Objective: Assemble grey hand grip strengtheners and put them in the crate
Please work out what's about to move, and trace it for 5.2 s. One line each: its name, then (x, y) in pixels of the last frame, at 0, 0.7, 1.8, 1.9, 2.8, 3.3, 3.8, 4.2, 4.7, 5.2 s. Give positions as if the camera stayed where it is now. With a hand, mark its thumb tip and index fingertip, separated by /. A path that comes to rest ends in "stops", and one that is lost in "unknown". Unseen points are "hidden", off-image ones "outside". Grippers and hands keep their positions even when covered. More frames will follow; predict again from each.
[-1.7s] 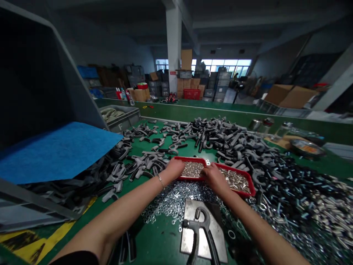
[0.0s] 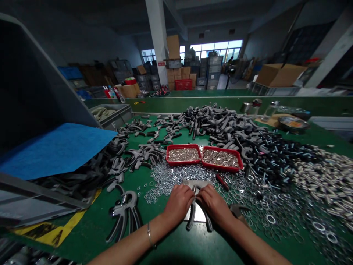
wooden-handled hammer: (241, 216) (241, 216) hidden hidden (227, 209) (228, 209) (227, 209) (227, 209) (227, 209) (227, 202)
left hand: (194, 196)/(193, 198) (195, 196)/(194, 199) (180, 155)/(179, 152) (178, 154)/(178, 154) (194, 184)/(195, 186) (197, 182)/(196, 186) (196, 182)/(195, 187) (195, 183)/(195, 187) (196, 183)/(196, 188) (195, 187)/(195, 183)
right hand: (198, 197)/(198, 200) (204, 203)/(195, 200) unknown

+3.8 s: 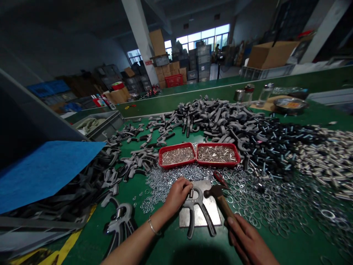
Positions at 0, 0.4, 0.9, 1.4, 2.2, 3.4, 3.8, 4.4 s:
grey hand grip strengthener: (198, 206) (199, 207) (198, 208) (198, 206) (200, 207) hidden (118, 224) (118, 224)
wooden-handled hammer: (226, 211) (226, 210) (226, 210) (223, 205) (205, 200) (215, 220) stops
grey and black grip handle with adjuster slot: hidden hidden hidden hidden hidden hidden (114, 186) (172, 207)
left hand: (191, 185)/(191, 190) (191, 186)/(191, 190) (191, 186)/(192, 191) (190, 190)/(190, 186) (186, 204)/(186, 205) unknown
right hand: (227, 217)/(228, 231) (227, 217)/(228, 229) (227, 217)/(229, 232) (228, 215)/(227, 221) (212, 207)/(215, 214) (265, 222)/(265, 230) unknown

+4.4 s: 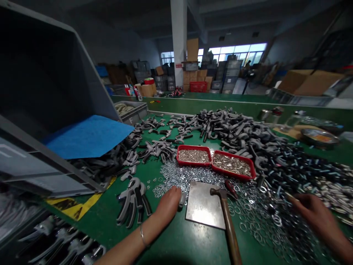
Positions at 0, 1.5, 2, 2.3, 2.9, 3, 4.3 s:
grey and black grip handle with adjuster slot: (181, 199) (184, 219) (193, 214) (198, 207) (194, 222) (198, 223) (216, 223)
small steel spring: (290, 197) (207, 228) (220, 217) (216, 210) (197, 200) (201, 201) (212, 206)
left hand: (173, 198)/(179, 197) (205, 228)/(205, 227) (193, 222)/(196, 207) (199, 212)/(200, 200) (200, 209)/(201, 217) (205, 208)/(206, 215) (220, 209)/(219, 208)
right hand: (287, 193)/(293, 201) (211, 225)/(209, 223) (218, 220)/(216, 215) (212, 212)/(214, 208) (257, 246)/(254, 245) (262, 248)/(260, 245) (226, 227)/(225, 225)

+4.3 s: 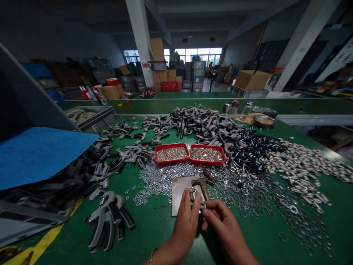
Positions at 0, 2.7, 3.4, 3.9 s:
grey and black grip handle with adjuster slot: (197, 210) (184, 212) (187, 210) (191, 209)
small steel spring: (192, 196) (180, 204) (182, 198) (190, 203)
black adjusting screw knob: (203, 207) (190, 218) (194, 213) (196, 214)
left hand: (199, 196)/(199, 195) (185, 204)/(186, 209) (187, 200)/(189, 206) (194, 202)/(196, 203)
right hand: (205, 210)/(205, 209) (191, 205)/(192, 221) (193, 214)/(196, 228) (197, 211)/(195, 226)

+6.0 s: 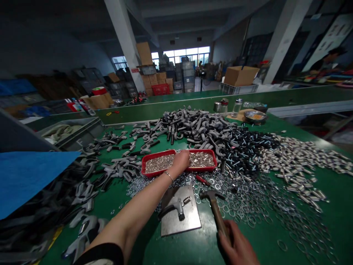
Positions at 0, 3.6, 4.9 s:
wooden-handled hammer: (218, 217) (226, 208) (226, 208)
grey and black grip handle with adjuster slot: (174, 210) (214, 264) (203, 264)
grey and black curved grip handle: hidden (185, 206) (190, 252)
small steel spring: (187, 200) (214, 239) (205, 247)
left hand: (190, 159)/(189, 158) (178, 222)/(185, 205) outside/(188, 249)
right hand: (216, 227)/(216, 222) (212, 249)/(208, 257) (191, 261)/(184, 255)

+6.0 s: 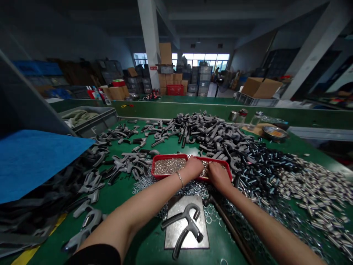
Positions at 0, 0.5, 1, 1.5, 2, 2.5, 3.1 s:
wooden-handled hammer: (229, 225) (227, 221) (225, 217) (223, 214) (224, 215) (211, 226) (239, 247)
grey and black grip handle with adjuster slot: (188, 233) (188, 233) (188, 233) (188, 232) (194, 229) (191, 229) (184, 231)
grey and black curved grip handle: (181, 215) (181, 215) (181, 215) (190, 211) (191, 211) (187, 214) (195, 222)
small steel spring: (196, 215) (196, 215) (196, 215) (196, 215) (197, 214) (189, 212) (180, 210)
left hand: (200, 169)/(200, 169) (199, 166)/(201, 166) (199, 173)/(200, 172) (188, 213)/(186, 217) (194, 230)/(193, 222) (187, 231)/(182, 204) (182, 229)/(180, 213)
right hand: (207, 169)/(208, 169) (204, 206)/(204, 210) (203, 204)/(203, 208) (215, 214)/(216, 211) (224, 226)/(222, 222) (213, 239)/(212, 241) (226, 193)/(221, 192)

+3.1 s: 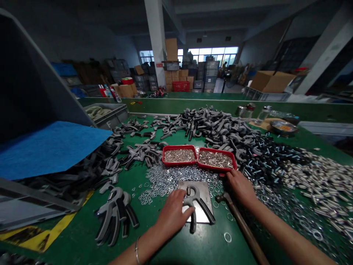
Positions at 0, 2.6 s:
red-handled awl: (223, 175) (237, 181)
left hand: (190, 205)/(188, 193) (177, 157)/(176, 153)
right hand: (230, 178)/(226, 178) (183, 156)/(184, 154)

